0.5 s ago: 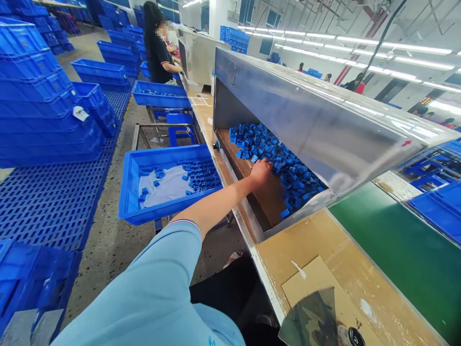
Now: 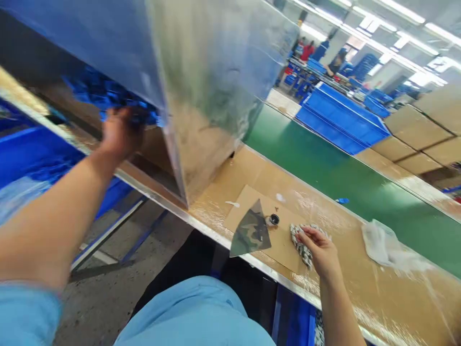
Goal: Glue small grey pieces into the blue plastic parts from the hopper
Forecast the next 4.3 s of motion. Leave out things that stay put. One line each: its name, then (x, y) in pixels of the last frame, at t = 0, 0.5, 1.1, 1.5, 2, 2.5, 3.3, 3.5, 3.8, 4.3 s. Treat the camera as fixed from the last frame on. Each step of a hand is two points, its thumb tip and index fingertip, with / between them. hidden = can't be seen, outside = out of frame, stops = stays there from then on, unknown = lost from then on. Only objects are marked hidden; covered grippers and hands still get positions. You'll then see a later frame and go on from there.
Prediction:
blue plastic part: hidden (202, 243) (257, 237) (253, 235) (254, 231) (259, 236) (261, 245) (259, 249) (256, 252) (259, 263)
small grey piece: (297, 234) (298, 237) (285, 225) (278, 218) (282, 222) (267, 236) (269, 244) (267, 249) (266, 253) (267, 268)
right hand: (300, 233)/(301, 229) (298, 238)/(300, 232) (290, 227)/(284, 227) (284, 220)/(277, 221) (288, 224)/(284, 223) (274, 239)/(269, 238) (273, 248)/(269, 250) (272, 252)/(268, 253) (269, 255)/(267, 258) (268, 273)/(269, 286)

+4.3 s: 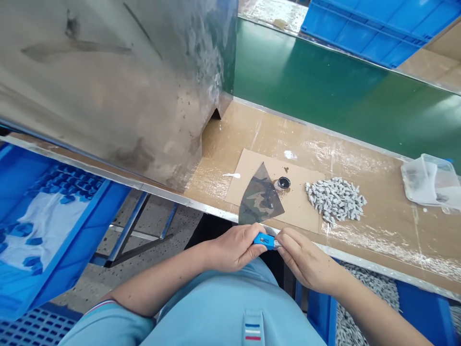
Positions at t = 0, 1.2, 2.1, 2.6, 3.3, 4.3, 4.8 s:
blue plastic part: (264, 240) (271, 239) (309, 225) (389, 101) (356, 115) stops
small grey piece: (277, 243) (283, 240) (324, 226) (402, 104) (346, 111) stops
left hand: (267, 247)/(266, 245) (267, 244)/(264, 241) (264, 224)/(266, 208) (250, 196)/(253, 193) (251, 198)/(255, 196) (93, 124)/(86, 113) unknown
right hand: (278, 248)/(282, 259) (276, 242)/(275, 253) (285, 225)/(284, 218) (365, 113)/(369, 121) (306, 186)/(298, 182) unknown

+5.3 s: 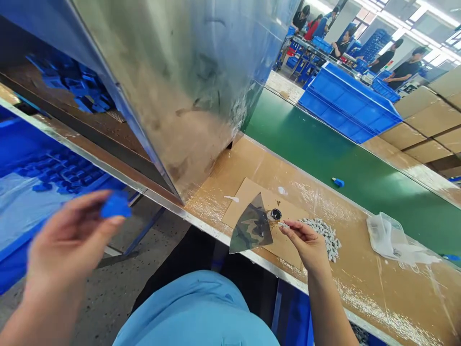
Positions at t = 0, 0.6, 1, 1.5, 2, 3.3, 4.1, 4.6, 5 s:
blue plastic part: (115, 206) (249, 228) (249, 228) (250, 234) (250, 233) (257, 235) (260, 242) (255, 254) (254, 259)
small grey piece: (282, 224) (282, 216) (279, 214) (281, 214) (284, 215) (267, 236) (269, 242) (265, 256) (264, 260)
left hand: (143, 225)/(135, 201) (252, 238)/(251, 223) (251, 239)/(251, 225) (254, 242)/(248, 231) (255, 240)/(254, 229) (259, 240)/(265, 232) (260, 245)/(268, 239) (258, 260)/(258, 258) (258, 266)/(258, 264)
right hand: (283, 229)/(283, 223) (286, 218)/(280, 216) (284, 216)/(280, 216) (285, 216)/(281, 216) (288, 215)/(285, 215) (274, 239)/(269, 238) (273, 244)/(268, 245) (267, 257)/(264, 258) (267, 263)/(265, 264)

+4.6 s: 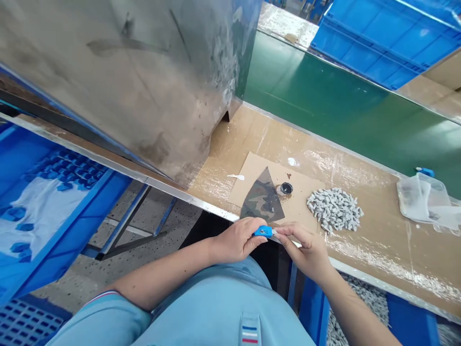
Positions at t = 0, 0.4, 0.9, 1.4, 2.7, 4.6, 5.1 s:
blue plastic part: (264, 232) (268, 236) (274, 237) (272, 240) (287, 224) hidden hidden
left hand: (267, 238)/(268, 235) (267, 243)/(268, 240) (267, 241)/(266, 239) (266, 248)/(265, 243) (273, 230)/(275, 221) (144, 79)/(141, 72) (102, 80)/(100, 62)
right hand: (277, 234)/(274, 235) (277, 240)/(276, 241) (276, 242)/(278, 254) (274, 243)/(275, 256) (278, 230)/(276, 224) unknown

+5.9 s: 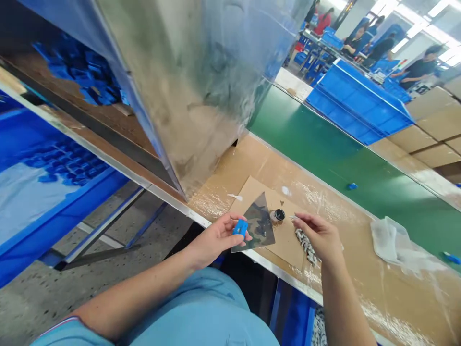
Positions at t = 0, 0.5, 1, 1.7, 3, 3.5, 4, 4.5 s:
blue plastic part: (241, 229) (251, 229) (251, 230) (251, 229) (252, 227) (255, 230) stops
small grey piece: (293, 218) (288, 218) (288, 217) (286, 215) (291, 236) (296, 236) (287, 216) (283, 214)
left hand: (244, 236)/(245, 221) (257, 235)/(259, 226) (253, 237)/(260, 227) (254, 235)/(261, 226) (255, 234)/(259, 224) (259, 237)/(262, 226) stops
right hand: (293, 218)/(292, 214) (289, 219)/(288, 215) (289, 219)/(287, 215) (292, 218)/(287, 218) (296, 241)/(290, 240) (300, 238)/(296, 236) (294, 219)/(285, 217) (291, 219)/(283, 217)

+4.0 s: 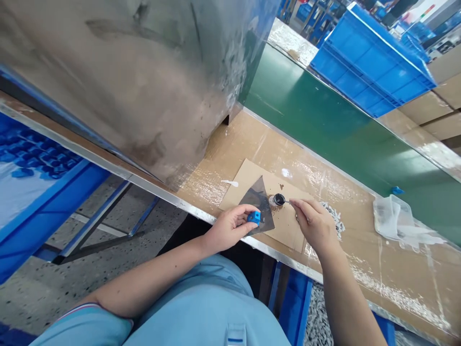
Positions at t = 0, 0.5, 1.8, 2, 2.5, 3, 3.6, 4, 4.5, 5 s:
blue plastic part: (254, 217) (254, 216) (261, 224) (258, 229) (255, 239) (254, 250) (254, 245) (253, 246) (255, 237) (257, 241)
small grey piece: (287, 202) (283, 200) (272, 224) (267, 230) (267, 240) (264, 251) (264, 247) (263, 246) (264, 239) (267, 238)
left hand: (258, 225)/(259, 214) (257, 224)/(259, 212) (262, 230)/(268, 224) (260, 232)/(266, 228) (256, 244)/(256, 242) (257, 256)/(254, 255) (258, 247)/(253, 250) (254, 253)/(250, 251) (261, 243)/(257, 243) (262, 234)/(256, 248)
right hand: (295, 205)/(286, 203) (292, 204)/(283, 202) (277, 226)/(271, 227) (276, 231)/(268, 233) (269, 245)/(266, 250) (266, 255)/(268, 268) (265, 249)/(265, 259) (264, 248)/(263, 260) (265, 243)/(263, 250) (272, 237)/(271, 253)

